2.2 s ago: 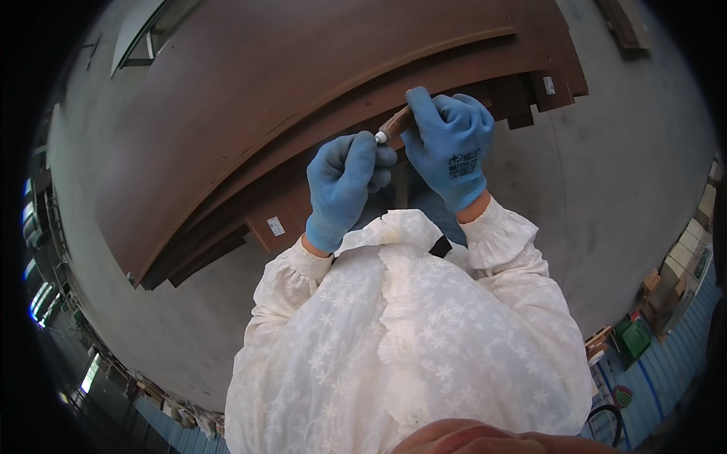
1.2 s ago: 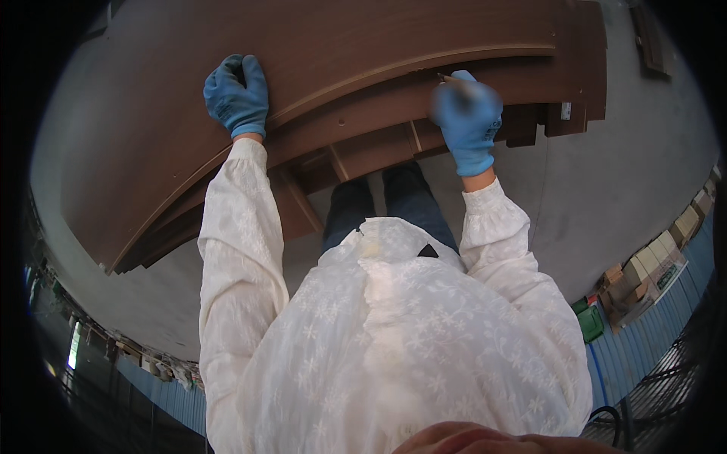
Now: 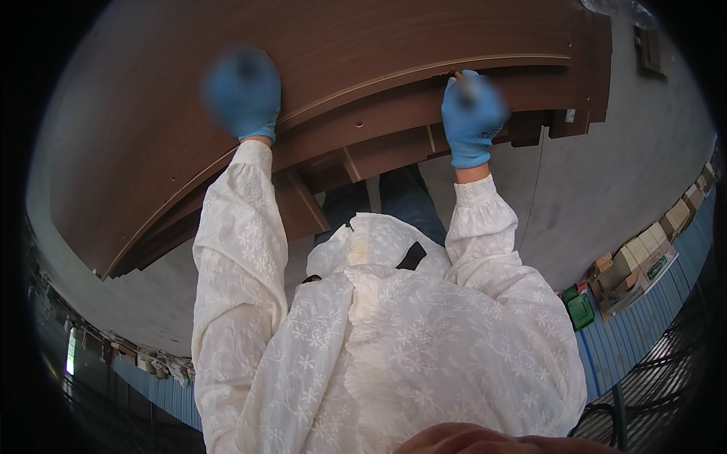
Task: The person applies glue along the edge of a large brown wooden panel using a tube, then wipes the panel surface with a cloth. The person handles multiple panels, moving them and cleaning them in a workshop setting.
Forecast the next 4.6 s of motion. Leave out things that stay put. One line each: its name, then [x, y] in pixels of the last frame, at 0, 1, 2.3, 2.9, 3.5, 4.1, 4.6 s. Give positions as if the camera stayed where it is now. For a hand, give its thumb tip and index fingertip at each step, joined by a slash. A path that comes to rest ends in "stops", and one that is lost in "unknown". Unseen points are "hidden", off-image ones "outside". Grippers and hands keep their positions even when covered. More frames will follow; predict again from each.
brown glue tube with white nozzle: [462, 85] [455, 100] [479, 129] [473, 134] [475, 136] [476, 129] [458, 118]
left hand: [261, 53]/[255, 61] [267, 51]/[254, 57] [239, 53]/[226, 61] [251, 49]/[228, 51] [412, 76]/[434, 30] [468, 82]/[503, 48] [329, 61]/[301, 32]
right hand: [456, 78]/[459, 77] [438, 98]/[432, 89] [471, 127]/[469, 110] [465, 133]/[464, 117] [468, 132]/[465, 118] [468, 127]/[466, 112] [451, 103]/[465, 92]

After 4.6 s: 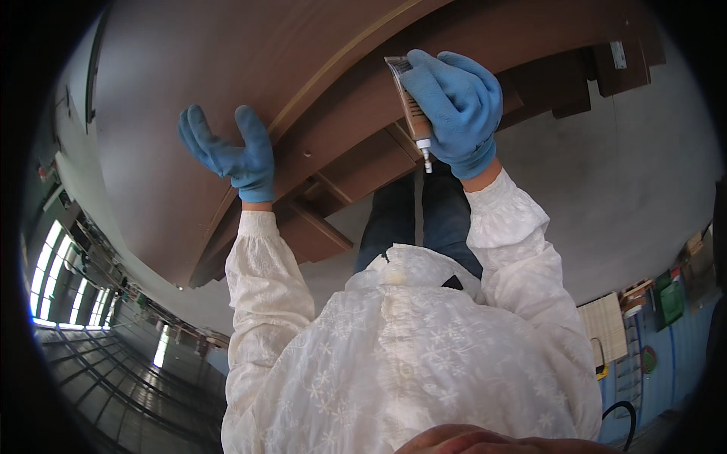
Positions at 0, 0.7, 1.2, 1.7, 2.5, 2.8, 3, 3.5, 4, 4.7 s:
brown glue tube with white nozzle: [412, 108] [402, 100] [400, 98] [403, 99] [412, 77] [405, 74] [400, 72] [347, 138] [436, 64] [399, 100]
left hand: [247, 104]/[200, 100] [248, 104]/[215, 99] [250, 103]/[218, 98] stops
right hand: [400, 89]/[402, 69] [395, 82]/[386, 72] [394, 80]/[382, 70] [395, 81]/[386, 74] [395, 70]/[396, 59] [390, 70]/[391, 59] [386, 67]/[390, 60] [338, 132]/[343, 119] [401, 74]/[412, 51] [387, 80]/[383, 64]

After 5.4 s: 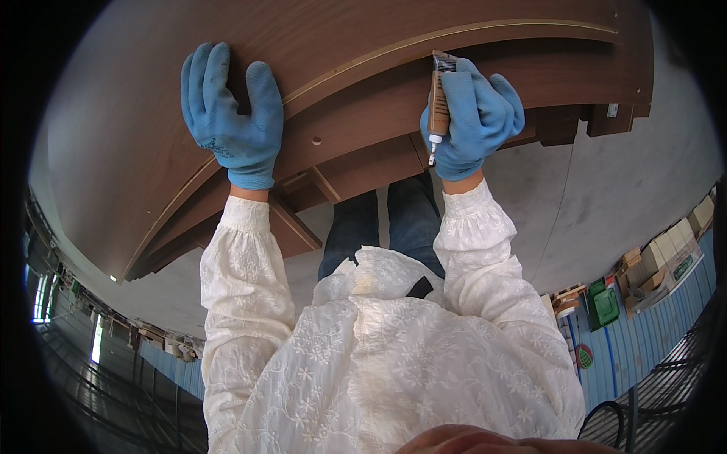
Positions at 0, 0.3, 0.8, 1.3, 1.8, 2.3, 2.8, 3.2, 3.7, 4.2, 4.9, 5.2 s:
brown glue tube with white nozzle: [440, 103] [439, 104] [437, 103] [437, 107] [457, 106] [488, 77] [484, 66] [504, 58] [501, 72] [449, 110] [440, 104] [444, 120]
right hand: [430, 83]/[445, 63] [431, 83]/[445, 64] [434, 83]/[438, 70] [430, 88]/[435, 77] [443, 86]/[453, 76] [454, 73]/[462, 61] [452, 69]/[462, 51] [469, 58]/[473, 45] [463, 72]/[476, 52] [439, 88]/[446, 72] [435, 84]/[439, 71] [438, 94]/[446, 79]

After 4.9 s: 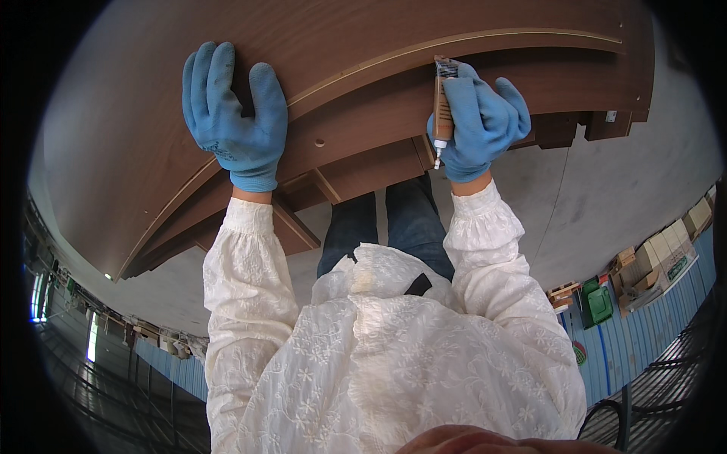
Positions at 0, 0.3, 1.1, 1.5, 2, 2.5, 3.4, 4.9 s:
brown glue tube with white nozzle: [444, 109] [448, 125] [477, 82] [425, 100] [326, 191] [488, 115] [451, 116] [637, 276]
left hand: [267, 65]/[235, 44] [266, 64]/[235, 44] [267, 63]/[236, 43] [268, 63]/[235, 43] [267, 64]/[235, 44] [264, 63]/[234, 44] [259, 64]/[232, 48] [615, 279]/[618, 261]
right hand: [439, 88]/[444, 76] [442, 98]/[452, 85] [458, 73]/[467, 63] [408, 100]/[413, 83] [318, 188]/[322, 155] [466, 89]/[473, 75] [423, 97]/[430, 87] [638, 281]/[638, 267]

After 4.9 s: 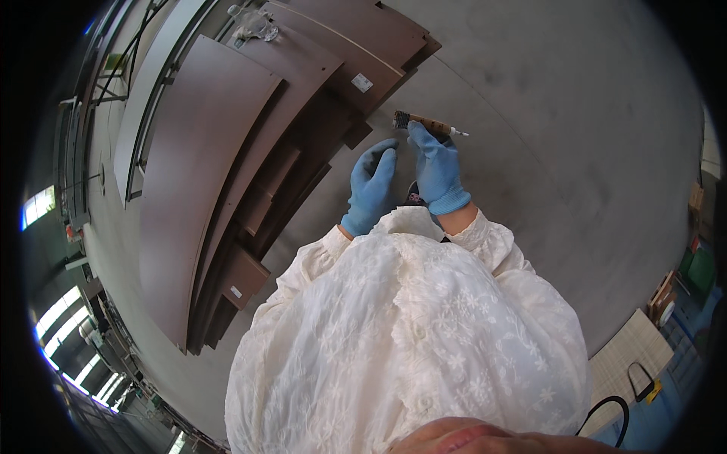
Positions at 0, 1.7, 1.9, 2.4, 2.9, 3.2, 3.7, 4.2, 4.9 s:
brown glue tube with white nozzle: [427, 125] outside hidden hidden hidden hidden hidden hidden hidden
left hand: [389, 156]/[392, 143] outside unknown
right hand: [414, 126]/[411, 121] outside unknown

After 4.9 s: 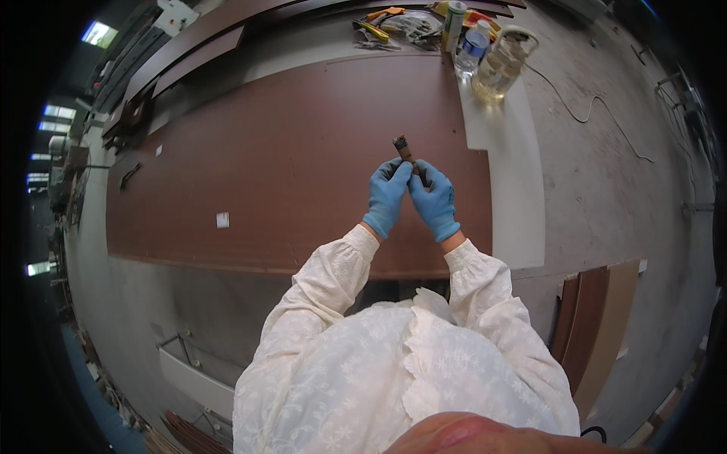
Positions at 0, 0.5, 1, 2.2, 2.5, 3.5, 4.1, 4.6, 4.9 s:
brown glue tube with white nozzle: [407, 155] [351, 43] hidden hidden hidden hidden hidden hidden hidden
left hand: [408, 163]/[407, 159] [352, 44]/[350, 50] [354, 39]/[346, 45] [302, 205]/[293, 199] [334, 350]/[326, 351] [437, 447]/[442, 443] outside outside outside
right hand: [412, 174]/[415, 165] [416, 160]/[428, 147] [415, 161]/[429, 148] [419, 153]/[431, 140] [417, 142]/[431, 129] [382, 410]/[384, 403] [378, 423]/[374, 415] outside [351, 447]/[351, 443]

